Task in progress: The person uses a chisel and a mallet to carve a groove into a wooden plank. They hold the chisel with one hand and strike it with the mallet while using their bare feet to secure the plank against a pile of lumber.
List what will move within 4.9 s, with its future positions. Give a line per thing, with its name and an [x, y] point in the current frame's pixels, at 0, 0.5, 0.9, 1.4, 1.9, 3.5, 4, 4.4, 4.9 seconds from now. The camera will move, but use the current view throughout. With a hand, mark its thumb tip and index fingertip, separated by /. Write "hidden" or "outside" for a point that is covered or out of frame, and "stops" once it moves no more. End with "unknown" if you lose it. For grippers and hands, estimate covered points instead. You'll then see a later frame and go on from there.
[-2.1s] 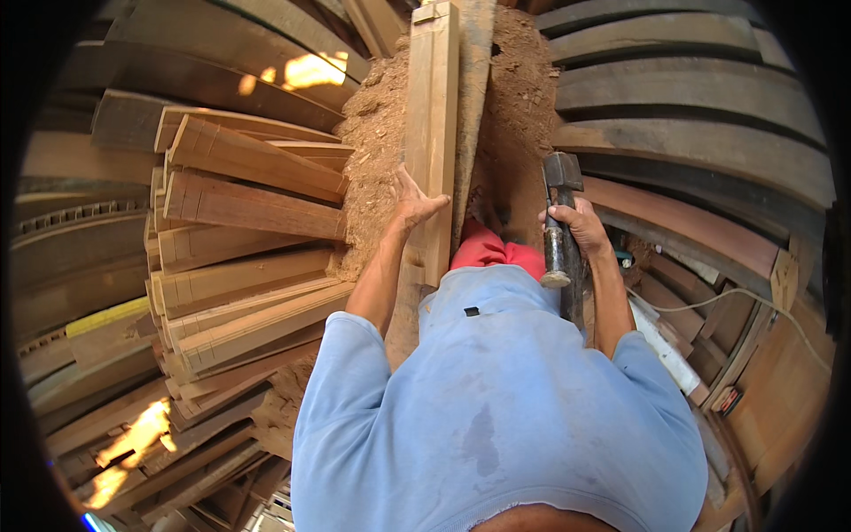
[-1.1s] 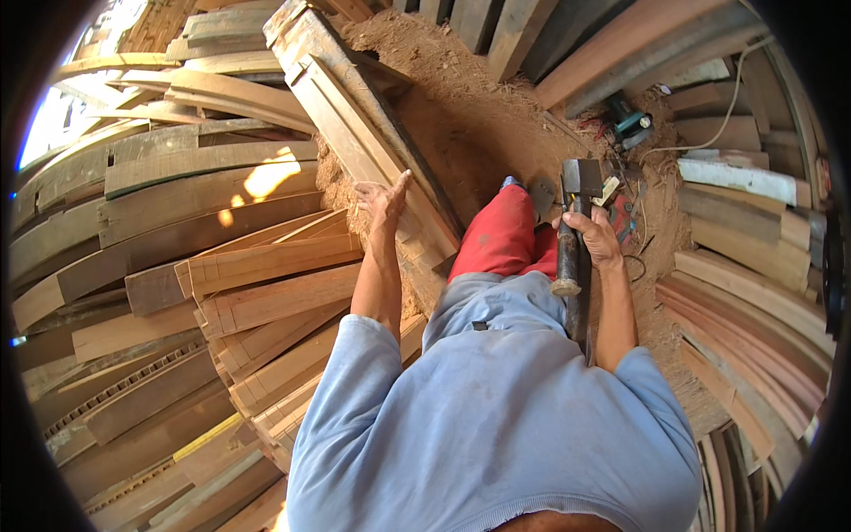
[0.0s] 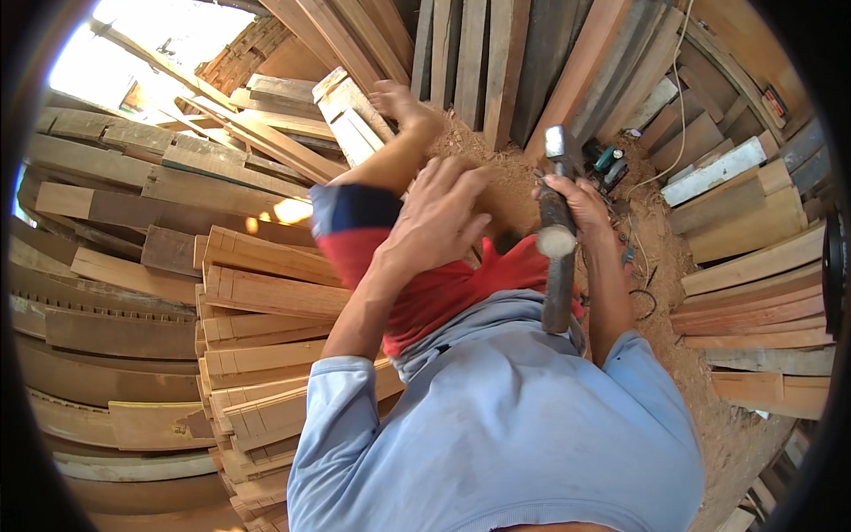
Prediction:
dark block-headed mallet: [560, 213] [496, 170] [561, 138] [565, 119] [544, 123] [505, 241] [436, 296] stops
chisel with worn pale handle end: [553, 219] [395, 133] [452, 166] [453, 170] [455, 178] [398, 148] [378, 173] [389, 175] [373, 170]
left hand: [482, 223]/[494, 188] [433, 132]/[423, 128] [474, 161]/[467, 158] [474, 166]/[468, 162] [480, 174]/[473, 168] [415, 150]/[404, 137] [401, 156]/[392, 162] [403, 157]/[401, 166] [386, 148]/[387, 154]
right hand: [548, 178]/[542, 184] [478, 156]/[482, 166] [555, 134]/[556, 133] [556, 114]/[557, 123] [526, 118]/[530, 141] [483, 240]/[485, 252] [442, 224]/[450, 210] [420, 220]/[427, 214] [415, 217]/[427, 210]

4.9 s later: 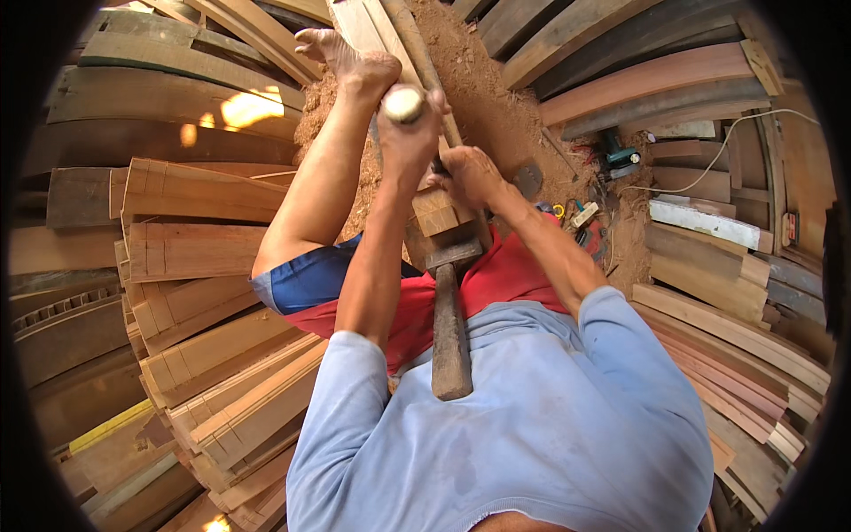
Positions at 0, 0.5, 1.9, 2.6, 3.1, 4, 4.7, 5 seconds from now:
dark block-headed mallet: [449, 306] [449, 306] [517, 281] [700, 139] [694, 129] [700, 117] [705, 119] [708, 118]
chisel with worn pale handle end: [406, 116] [386, 143] [387, 116] [381, 113] [366, 116] [383, 110] [400, 100] [392, 99]
left hand: [439, 92]/[434, 99] [414, 117]/[411, 123] [424, 105]/[406, 77] [412, 95]/[398, 92] [393, 89]/[376, 89] [408, 90]/[397, 90] [427, 80]/[414, 85] [420, 80]/[408, 84]
right hand: [431, 181]/[448, 175] [422, 205]/[427, 196] [512, 279]/[509, 269] [651, 145]/[648, 109] [646, 116]/[640, 82] [673, 104]/[657, 54] [683, 106]/[664, 61] [683, 106]/[665, 61]

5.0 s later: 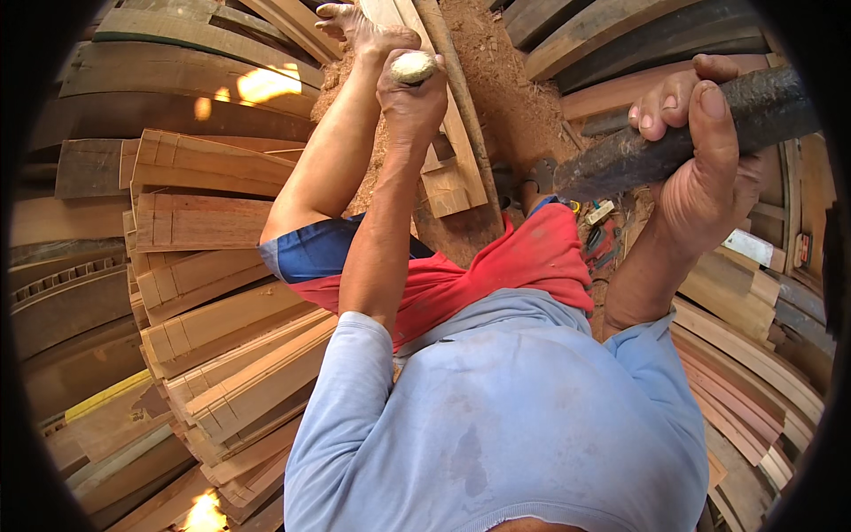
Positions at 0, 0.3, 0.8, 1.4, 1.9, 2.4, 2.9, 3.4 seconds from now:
dark block-headed mallet: [738, 116] [738, 110] [725, 94] [588, 23] [463, 49] [499, 28] [558, 2] [783, 109]
chisel with worn pale handle end: [414, 77] [409, 79] [409, 81] [418, 78] [418, 91] [428, 98] [428, 104] [390, 97]
left hand: [443, 60]/[430, 64] [438, 60]/[428, 58] [437, 62]/[429, 56] [443, 63]/[432, 68] [453, 73]/[445, 73] [456, 82]/[444, 94] [456, 87]/[444, 99] [421, 69]/[409, 71]
right hand: [714, 100]/[696, 54] [714, 94]/[695, 48] [701, 60]/[677, 21] [544, 33]/outside [550, 79]/[543, 49] unknown

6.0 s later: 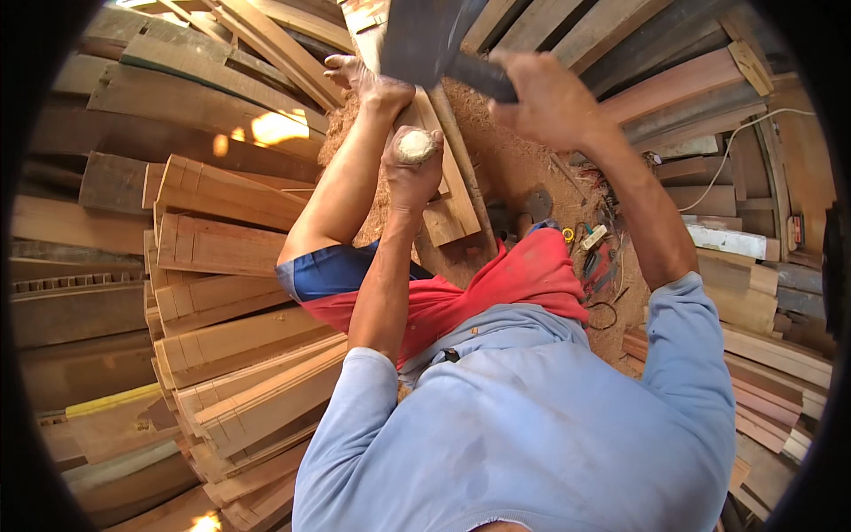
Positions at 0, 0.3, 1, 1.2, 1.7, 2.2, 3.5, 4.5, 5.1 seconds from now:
dark block-headed mallet: [459, 60] [486, 62] [582, 80] [627, 77] [621, 74] [618, 68] hidden [542, 84] [636, 89]
chisel with worn pale handle end: [415, 152] [417, 152] [379, 158] [386, 147] [388, 145] [390, 142] [410, 139] [382, 161] [391, 152]
left hand: [438, 130]/[425, 142] [441, 136]/[429, 148] [403, 133]/[394, 143] [412, 121]/[401, 129] [413, 123]/[405, 131] [416, 122]/[405, 129] [427, 126]/[417, 132] [409, 138]/[398, 145] [414, 129]/[403, 133]

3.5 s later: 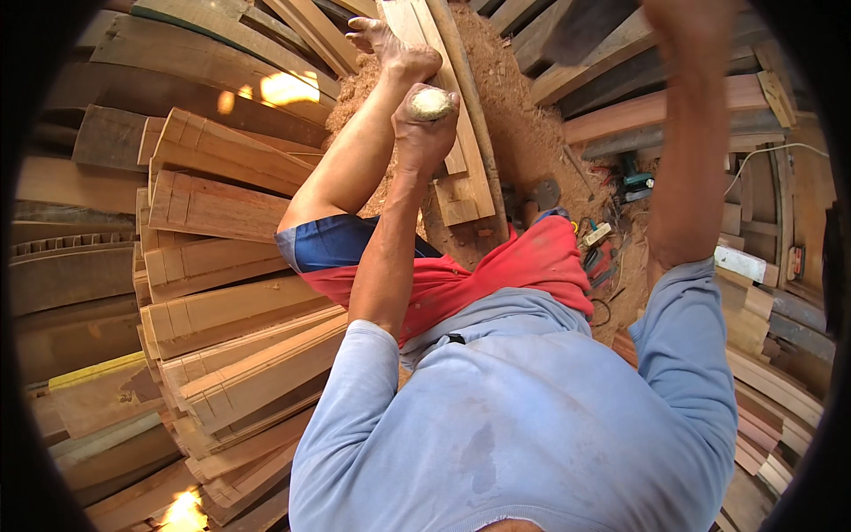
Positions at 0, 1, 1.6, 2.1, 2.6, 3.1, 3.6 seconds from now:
dark block-headed mallet: hidden [596, 72] [702, 99] [603, 101] [615, 93] [611, 96] [481, 126]
chisel with worn pale handle end: [429, 112] [398, 131] [409, 123] [421, 149] [416, 143] [417, 145] [424, 158]
left hand: [449, 100]/[438, 105] [430, 110]/[417, 117] [436, 102]/[423, 105] [450, 127]/[435, 127] [445, 122]/[430, 124] [445, 125]/[431, 126] [458, 136]/[443, 129]

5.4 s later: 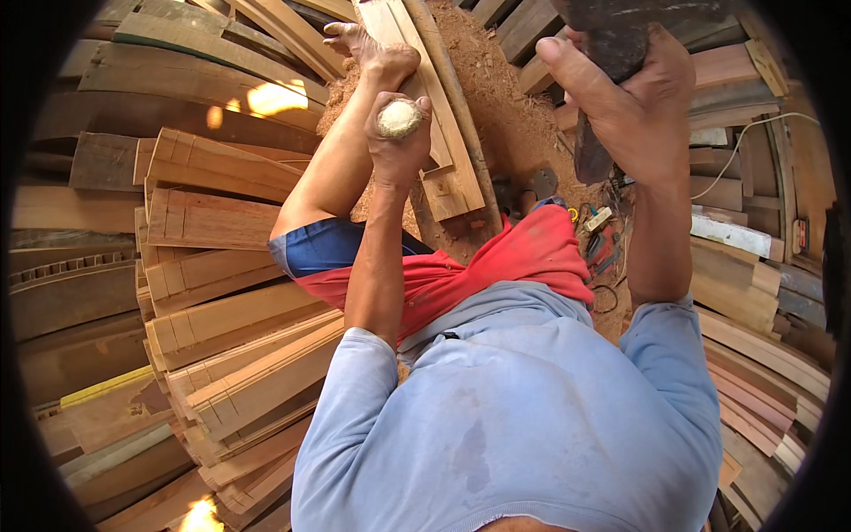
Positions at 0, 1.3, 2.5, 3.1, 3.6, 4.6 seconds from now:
dark block-headed mallet: [616, 47] [459, 22] [608, 57] [525, 9] [481, 80] [552, 43]
chisel with worn pale handle end: [399, 125] [407, 126] [401, 127] [418, 133] [421, 123] [408, 135]
left hand: [426, 102]/[412, 105] [436, 107]/[420, 110] [427, 105]/[412, 107] [447, 115]/[432, 121] [446, 108]/[431, 109] [436, 112]/[421, 117]
right hand: [553, 38]/[557, 5] [461, 55]/[468, 29] [547, 55]/[547, 8] [507, 40]/[516, 3] [501, 117]/[498, 87] [507, 74]/[512, 34]

